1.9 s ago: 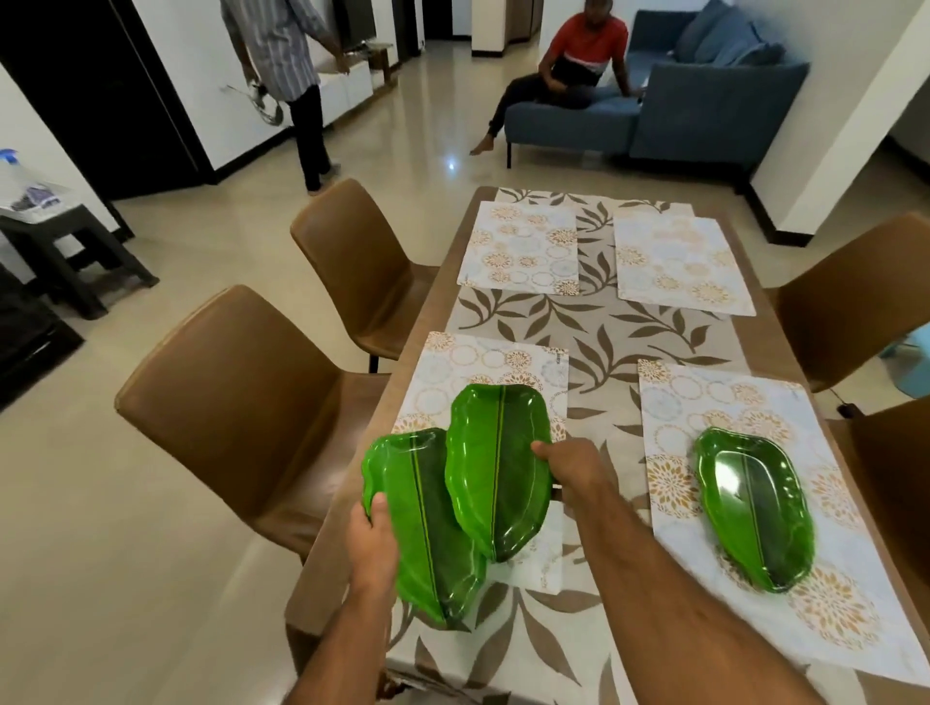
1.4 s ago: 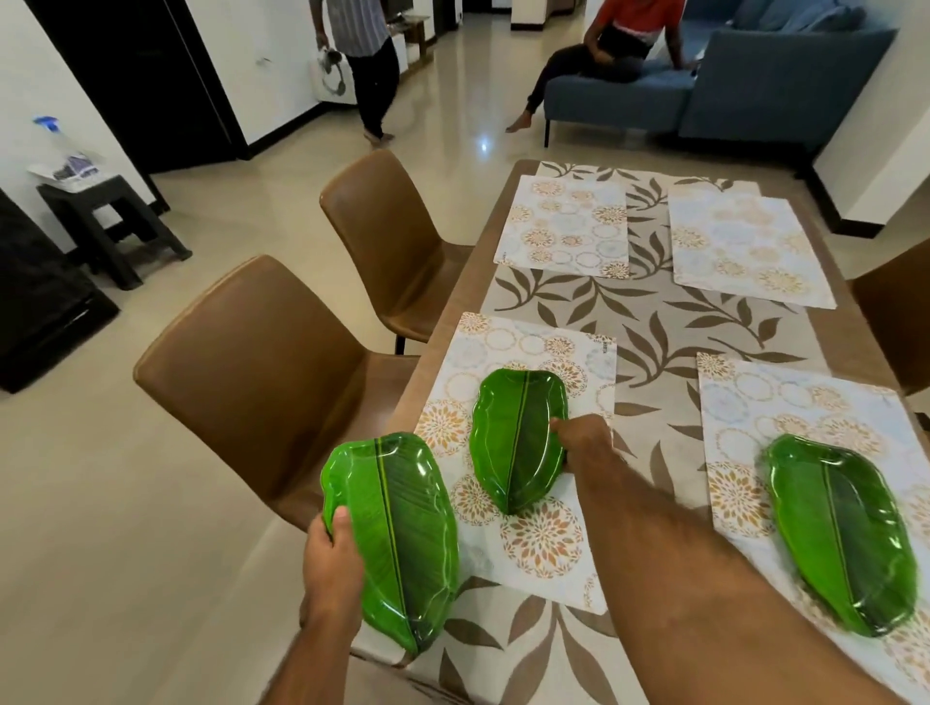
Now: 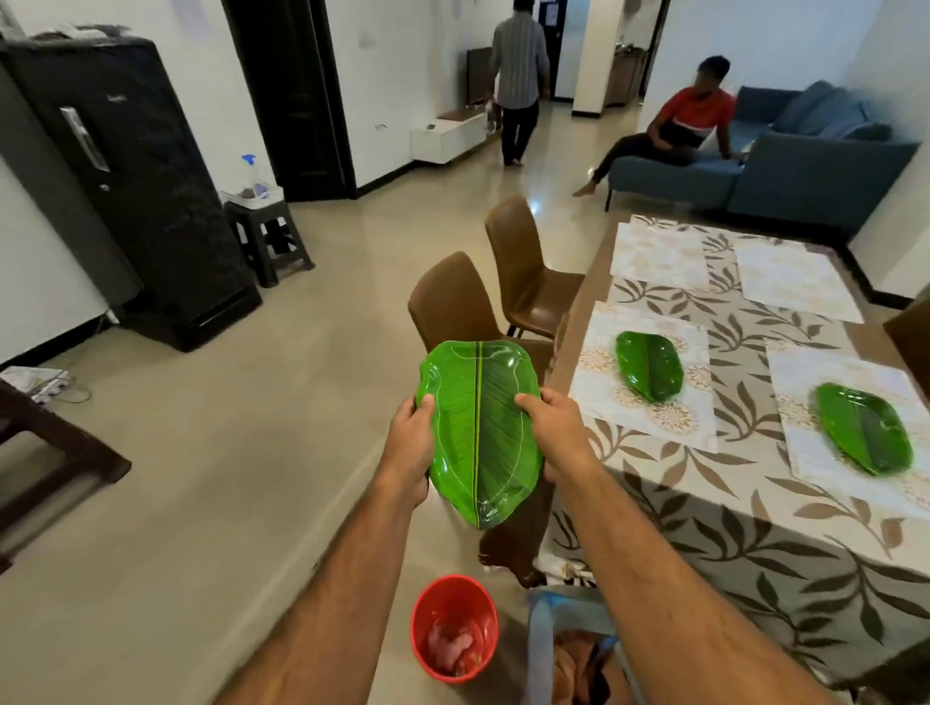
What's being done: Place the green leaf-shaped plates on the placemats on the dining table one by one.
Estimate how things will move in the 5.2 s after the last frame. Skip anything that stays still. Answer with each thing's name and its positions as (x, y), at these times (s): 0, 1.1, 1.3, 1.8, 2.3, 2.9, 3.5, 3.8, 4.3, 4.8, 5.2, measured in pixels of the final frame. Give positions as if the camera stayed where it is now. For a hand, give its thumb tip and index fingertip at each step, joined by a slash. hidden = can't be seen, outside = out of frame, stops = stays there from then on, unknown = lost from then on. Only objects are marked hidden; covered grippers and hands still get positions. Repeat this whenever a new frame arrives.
green leaf-shaped plate: (480, 429) (293, 258) (328, 224) (398, 176) (476, 151) (557, 145) (625, 150) (653, 159) (668, 182) (678, 193) (690, 196)
green leaf-shaped plate: hidden hidden hidden hidden hidden hidden hidden hidden (694, 177) (695, 196) (720, 197)
left hand: (431, 398)/(447, 393) (252, 221)/(268, 224) (293, 190)/(306, 195) (375, 144)/(384, 150) (461, 125)/(467, 127) (554, 123)/(557, 126) (633, 134)/(635, 137) (669, 144)/(669, 146) (696, 173)/(696, 178) (710, 185)/(713, 197) (733, 189)/(725, 197)
right hand: (513, 395)/(508, 405) (306, 232)/(311, 227) (338, 198)/(342, 194) (404, 160)/(407, 157) (483, 137)/(485, 134) (561, 133)/(560, 132) (627, 134)/(627, 137) (651, 150)/(646, 150) (661, 172)/(653, 170) (671, 185)/(666, 182) (699, 190)/(697, 192)

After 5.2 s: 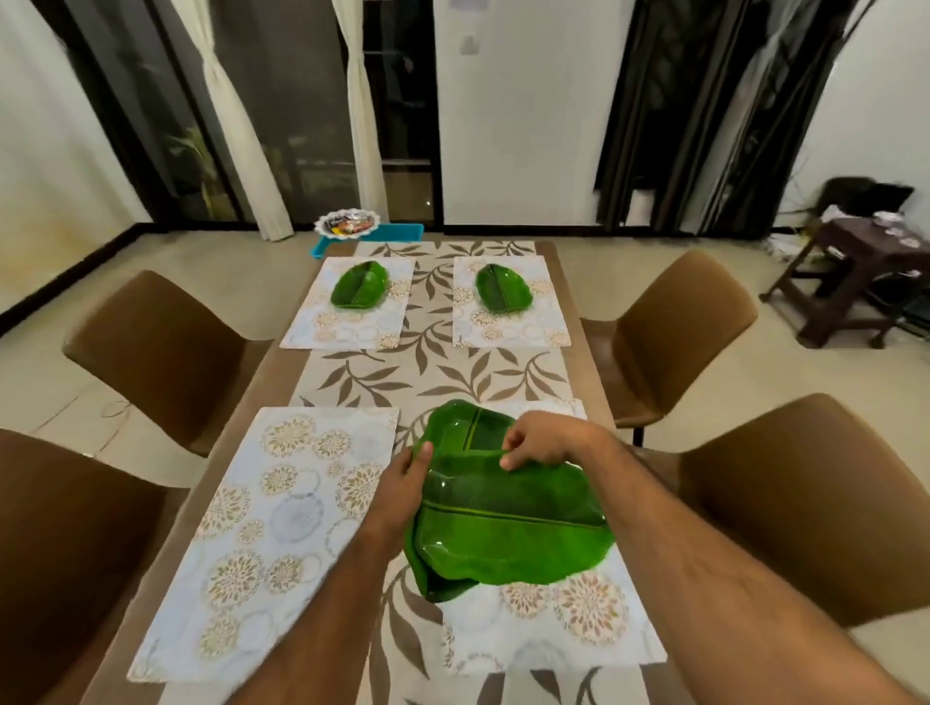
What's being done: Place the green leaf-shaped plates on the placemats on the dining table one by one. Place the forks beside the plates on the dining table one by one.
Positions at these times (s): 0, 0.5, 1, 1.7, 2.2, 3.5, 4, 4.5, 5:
green leaf-shaped plate: (511, 516) (514, 497) (530, 497) (537, 508) (542, 503) (542, 503) (542, 503) hidden hidden
green leaf-shaped plate: (443, 494) (469, 527) (457, 515) (426, 504) (328, 550) (255, 510) (191, 530) hidden hidden
left hand: (430, 442)/(441, 445) (465, 481)/(457, 463) (436, 498)/(422, 492) (395, 494)/(384, 477) (339, 514)/(340, 501) (232, 525)/(227, 516) (41, 537)/(48, 530) outside outside
right hand: (501, 467)/(502, 464) (520, 435)/(521, 414) (560, 498)/(556, 492) (562, 486)/(570, 483) (352, 496)/(351, 487) (300, 506)/(325, 497) (69, 521)/(76, 532) outside outside

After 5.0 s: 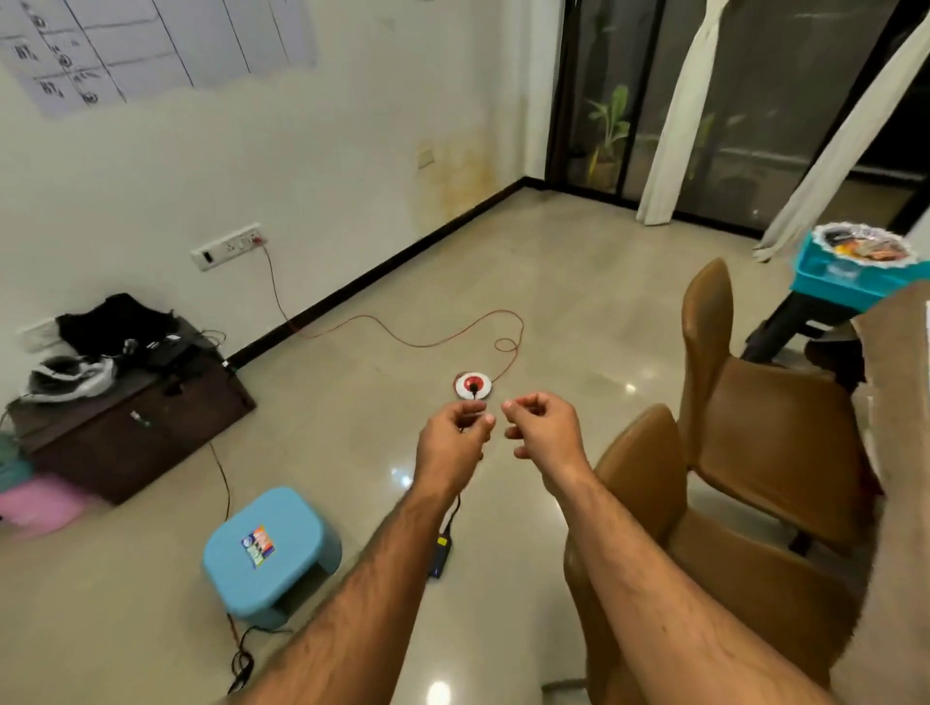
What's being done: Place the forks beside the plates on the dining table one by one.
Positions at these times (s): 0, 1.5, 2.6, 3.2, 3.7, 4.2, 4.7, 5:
metal forks: hidden (864, 243) (864, 243) (870, 242) (871, 253) (876, 241) (895, 241) (880, 247)
left hand: (488, 418)/(485, 407) (725, 157)/(726, 162) (883, 177)/(888, 178) (876, 222)/(884, 225) (869, 234)/(874, 241) (886, 223)/(884, 231) (903, 225)/(915, 228) (884, 233)/(895, 239)
right hand: (505, 402)/(508, 411) (744, 163)/(743, 167) (902, 189)/(903, 189) (881, 227)/(880, 234) (872, 243)/(879, 250) (887, 227)/(892, 224) (905, 233)/(909, 228) (894, 233)/(898, 234)

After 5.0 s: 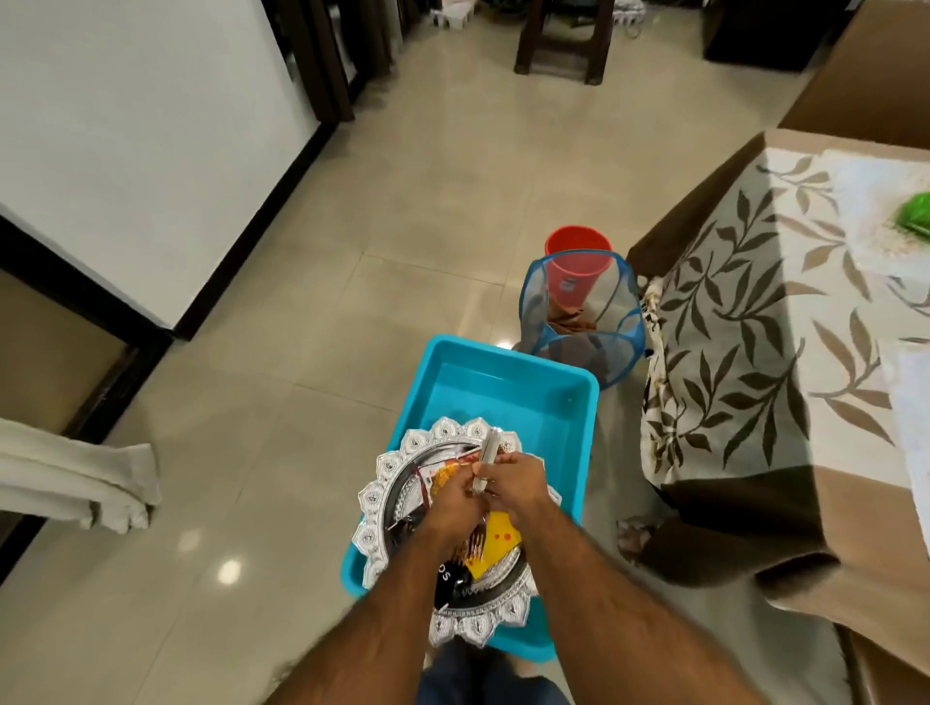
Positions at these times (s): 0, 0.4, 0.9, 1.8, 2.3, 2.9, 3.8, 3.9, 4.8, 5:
metal fork: hidden hidden (265, 689) (265, 689) (265, 689) (248, 676) (236, 674) (394, 693) outside outside
metal forks: (481, 487) (465, 482) (459, 505) outside outside outside outside outside outside outside
left hand: (489, 499)/(495, 473) (470, 506)/(479, 473) (461, 508)/(480, 505) outside outside outside outside outside outside outside
right hand: (470, 472)/(486, 470) (459, 472)/(470, 466) (463, 501)/(471, 491) outside outside (250, 673)/(252, 669) (203, 692)/outside outside outside outside

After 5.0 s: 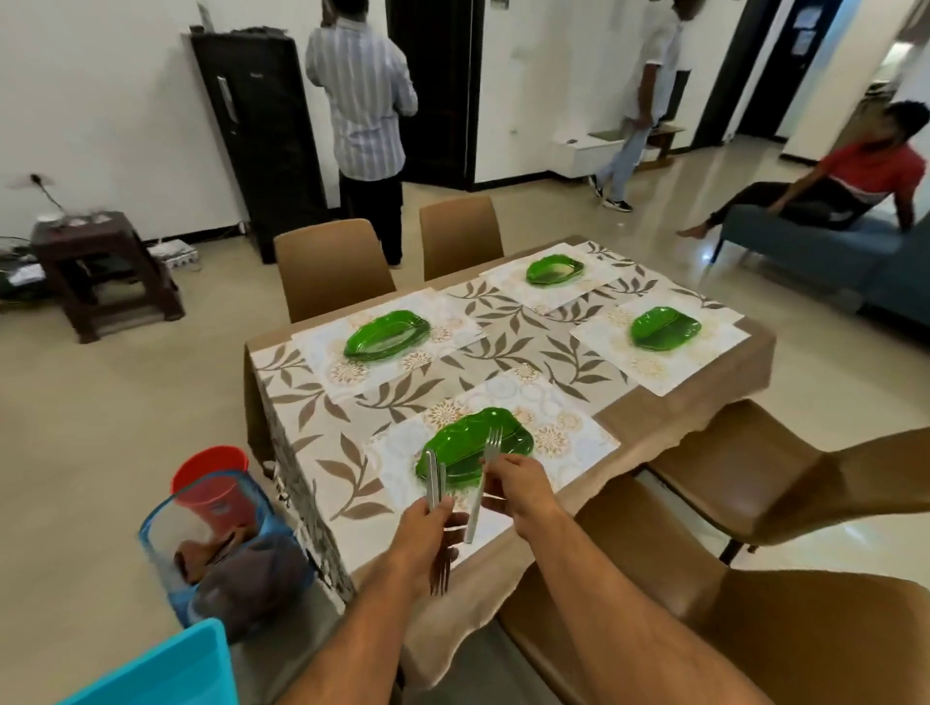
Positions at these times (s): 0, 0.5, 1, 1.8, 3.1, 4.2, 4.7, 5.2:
metal fork: (484, 480) (557, 413) (534, 410) (538, 419) stops
metal forks: (437, 520) (485, 437) (503, 423) (610, 431) (893, 411) (732, 372) (680, 371) (680, 363)
left hand: (449, 499)/(458, 506) (489, 428)/(496, 428) (506, 413)/(509, 413) (622, 427)/(631, 436) (898, 408)/(900, 404) (732, 365)/(736, 368) (681, 365)/(684, 368) (680, 355)/(679, 357)
right hand: (484, 471)/(482, 469) (553, 407)/(548, 408) (541, 409)/(537, 411) (632, 412)/(631, 409) (927, 424)/(921, 421) (752, 372)/(747, 376) (655, 362)/(657, 366) (658, 359)/(656, 360)

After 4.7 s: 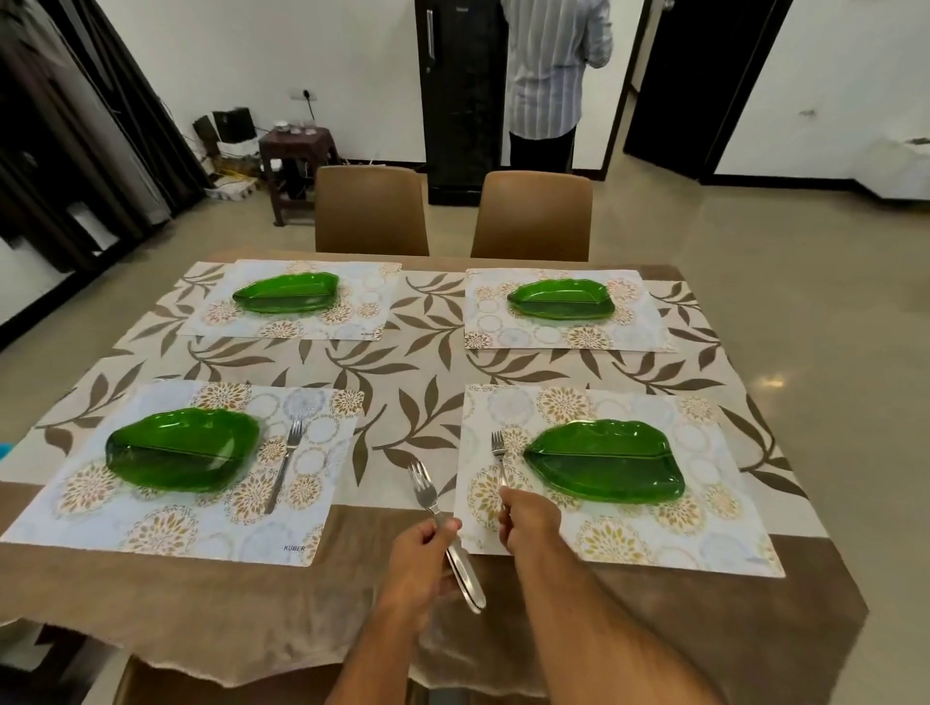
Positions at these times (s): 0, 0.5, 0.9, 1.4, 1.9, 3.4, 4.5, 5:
metal fork: hidden hidden hidden hidden (801, 487) (527, 297) (480, 321) (477, 327)
metal forks: (446, 533) (459, 522) (564, 530) (917, 671) outside (594, 265) (548, 269) (594, 189)
left hand: (457, 526)/(467, 533) (470, 509)/(476, 511) (582, 525)/(582, 534) outside/(922, 663) outside (590, 258)/(596, 256) (543, 265)/(544, 264) (590, 185)/(589, 189)
right hand: (494, 495)/(497, 504) (490, 494)/(490, 494) (586, 519)/(572, 523) outside outside (590, 240)/(596, 242) (525, 255)/(530, 262) (598, 182)/(604, 186)

